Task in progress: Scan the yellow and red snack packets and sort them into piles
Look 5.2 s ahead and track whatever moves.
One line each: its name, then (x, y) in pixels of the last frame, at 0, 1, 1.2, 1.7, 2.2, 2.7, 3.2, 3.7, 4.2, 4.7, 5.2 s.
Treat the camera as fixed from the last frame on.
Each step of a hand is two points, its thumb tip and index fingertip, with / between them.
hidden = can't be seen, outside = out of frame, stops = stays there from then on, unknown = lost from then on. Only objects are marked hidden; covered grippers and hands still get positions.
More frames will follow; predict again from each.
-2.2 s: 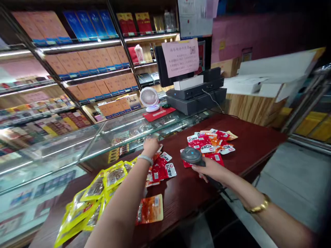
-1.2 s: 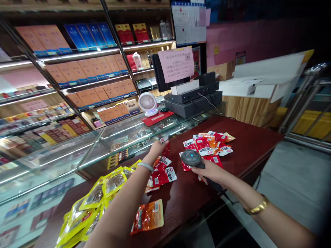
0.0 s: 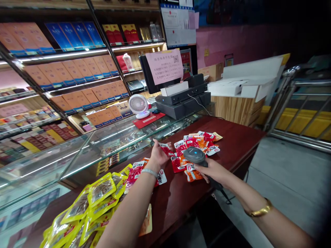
handheld barcode scanner: (198, 159) (200, 159) (197, 163) (179, 177) (177, 173) (195, 164) (190, 175) (187, 175) (193, 167) (184, 171) (186, 166)
red snack packet: (167, 148) (181, 145) hidden hidden hidden hidden hidden hidden hidden hidden hidden
red snack packet: hidden hidden hidden (136, 166) (157, 156) (178, 151) hidden hidden hidden hidden hidden
red snack packet: (161, 178) (161, 178) (161, 178) (161, 178) (161, 178) (161, 178) (161, 169) (170, 157) hidden hidden hidden
orange snack packet: hidden hidden hidden hidden hidden (142, 166) (142, 166) (142, 166) (144, 162) (145, 158) (171, 151)
left hand: (160, 138)/(170, 143) (181, 137)/(177, 135) (174, 148)/(172, 143) (137, 169)/(131, 167) (152, 150)/(151, 153) (175, 155)/(173, 151) (162, 176)/(158, 169) (170, 154)/(168, 156) (161, 155)/(157, 153) (148, 158)/(143, 156) (171, 146)/(168, 148)
right hand: (193, 166)/(194, 167) (194, 165)/(198, 168) (192, 170)/(196, 171) (174, 187)/(178, 184) (173, 182)/(178, 181) (190, 170)/(194, 173) (187, 184)/(191, 183) (183, 184)/(187, 183) (188, 176)/(190, 176) (181, 181)/(184, 179) (182, 173)/(187, 174)

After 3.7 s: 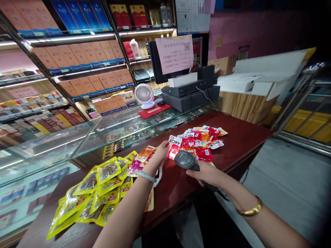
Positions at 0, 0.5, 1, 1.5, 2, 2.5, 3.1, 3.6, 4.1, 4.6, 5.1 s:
handheld barcode scanner: (189, 164) (195, 157) (187, 160) (189, 155) (196, 154) (188, 161) (187, 159) (200, 153) (187, 165) (183, 160) (197, 154)
orange snack packet: (146, 154) (148, 149) (150, 146) (176, 141) (190, 127) stops
red snack packet: hidden hidden (156, 155) (156, 155) (156, 155) (156, 155) (174, 142) (189, 134) (188, 138) stops
orange snack packet: hidden hidden hidden hidden hidden hidden (149, 156) (149, 156) (152, 156) (163, 153) (176, 150)
left hand: (174, 144)/(172, 146) (164, 145)/(160, 143) (152, 146)/(147, 145) (175, 137)/(171, 138) (179, 140)/(177, 137) (152, 161)/(147, 157) (170, 145)/(168, 146) (189, 133)/(185, 133) (152, 162)/(145, 158) (162, 160)/(158, 152) (178, 153)/(172, 149)
right hand: (185, 172)/(188, 171) (190, 165)/(192, 165) (183, 168)/(186, 168) (185, 162)/(189, 163) (191, 160)/(195, 162) (184, 169)/(188, 168) (184, 167)/(187, 166) (195, 159)/(197, 159) (184, 174)/(186, 170) (178, 168)/(182, 168) (191, 161)/(194, 160)

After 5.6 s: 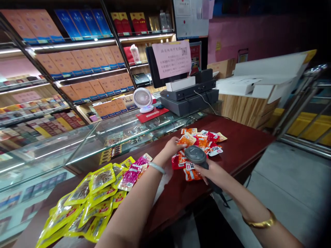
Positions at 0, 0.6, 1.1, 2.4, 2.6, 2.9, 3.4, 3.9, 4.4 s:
handheld barcode scanner: (199, 159) (184, 174) (176, 179) (182, 175) (176, 181) (178, 180) (184, 173) (194, 167) (171, 183)
orange snack packet: (187, 141) (197, 143) (197, 143) (197, 143) (197, 143) (197, 143) (197, 143) hidden hidden
magenta snack packet: (143, 162) (143, 162) (140, 162) (192, 130) stops
red snack packet: (149, 180) (149, 180) (149, 180) (149, 180) (151, 178) (159, 175) (172, 159) (185, 143) (185, 146)
left hand: (185, 147)/(179, 143) (138, 176)/(129, 171) (139, 164)/(136, 164) (149, 174)/(143, 167) (152, 181)/(143, 176) (157, 178)/(152, 173) unknown
right hand: (193, 166)/(196, 166) (180, 182)/(185, 183) (171, 191)/(175, 187) (177, 186)/(181, 182) (171, 193)/(175, 188) (173, 192)/(177, 187) (180, 184)/(183, 182) (188, 176)/(191, 176) (165, 196)/(170, 191)

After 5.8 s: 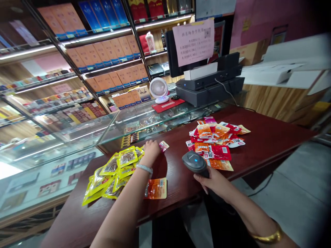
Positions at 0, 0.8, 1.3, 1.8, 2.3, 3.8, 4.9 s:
handheld barcode scanner: (198, 166) (196, 158) (208, 158) (183, 178) (185, 189) (208, 170) (156, 145)
magenta snack packet: (162, 147) (176, 149) (206, 132) (213, 129) stops
orange snack packet with cream edge: (156, 188) (156, 188) (156, 188) (156, 188) (156, 183) (196, 151) hidden
left hand: (162, 147)/(159, 144) (177, 150)/(170, 148) (204, 131)/(199, 131) (153, 174)/(153, 167) (158, 188)/(150, 181) (193, 161)/(192, 151) (114, 149)/(112, 150)
right hand: (193, 175)/(197, 175) (191, 166)/(194, 168) (201, 166)/(204, 169) (178, 191)/(180, 186) (179, 205)/(182, 199) (202, 178)/(209, 184) (153, 153)/(161, 153)

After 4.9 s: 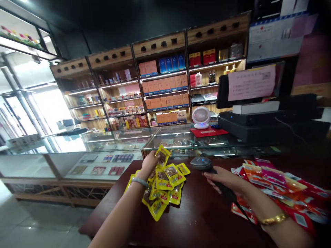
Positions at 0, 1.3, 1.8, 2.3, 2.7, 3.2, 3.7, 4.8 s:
handheld barcode scanner: (205, 166) (211, 173) (209, 174) (209, 174) (209, 174) (210, 173) (210, 173) (209, 176)
yellow snack packet: (162, 156) (204, 163) stops
yellow snack packet: hidden hidden (183, 174) (200, 187) (200, 182) (200, 182) hidden hidden
yellow snack packet: hidden hidden (186, 169) (186, 169) (186, 169) (186, 169) (186, 169) (194, 165)
left hand: (160, 156)/(158, 156) (192, 170)/(191, 163) (182, 176)/(171, 160) (191, 182)/(182, 177) (193, 178)/(187, 173) (194, 174)/(189, 168) (179, 174)/(174, 164) (186, 167)/(188, 166)
right hand: (203, 173)/(207, 176) (208, 180)/(213, 184) (208, 182)/(212, 184) (207, 181)/(212, 184) (208, 180)/(214, 184) (209, 180)/(215, 185) (209, 181)/(210, 180) (208, 185)/(207, 182)

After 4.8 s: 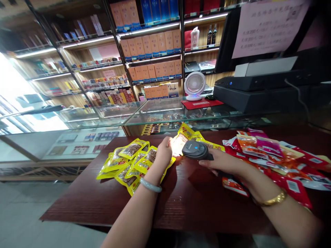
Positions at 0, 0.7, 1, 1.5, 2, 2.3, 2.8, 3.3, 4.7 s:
handheld barcode scanner: (199, 152) (197, 153) (197, 155) (197, 157) (197, 157) (197, 155) (196, 155) (195, 160) (173, 183)
yellow snack packet: (181, 141) (207, 143) (207, 143) (207, 143) (207, 143) (207, 143) (207, 143) hidden hidden
yellow snack packet: hidden (156, 160) (166, 155) (170, 151) (191, 165) (191, 165) (191, 165) hidden hidden
yellow snack packet: hidden (160, 172) (160, 172) (160, 172) (164, 169) (167, 155) (176, 155) hidden hidden
yellow snack packet: hidden hidden hidden hidden hidden hidden (139, 166) (151, 170) hidden
left hand: (173, 143)/(174, 141) (155, 149)/(149, 150) (161, 145)/(159, 146) (166, 140)/(164, 141) (163, 156)/(159, 154) (162, 142)/(159, 141) (171, 143)/(169, 142) (151, 157)/(143, 157) (119, 178)/(117, 183)
right hand: (197, 163)/(196, 159) (197, 166)/(201, 165) (198, 167)/(199, 165) (198, 169)/(199, 167) (198, 168)/(195, 165) (197, 167)/(195, 163) (198, 168)/(195, 164) (197, 174)/(194, 169) (167, 206)/(174, 200)

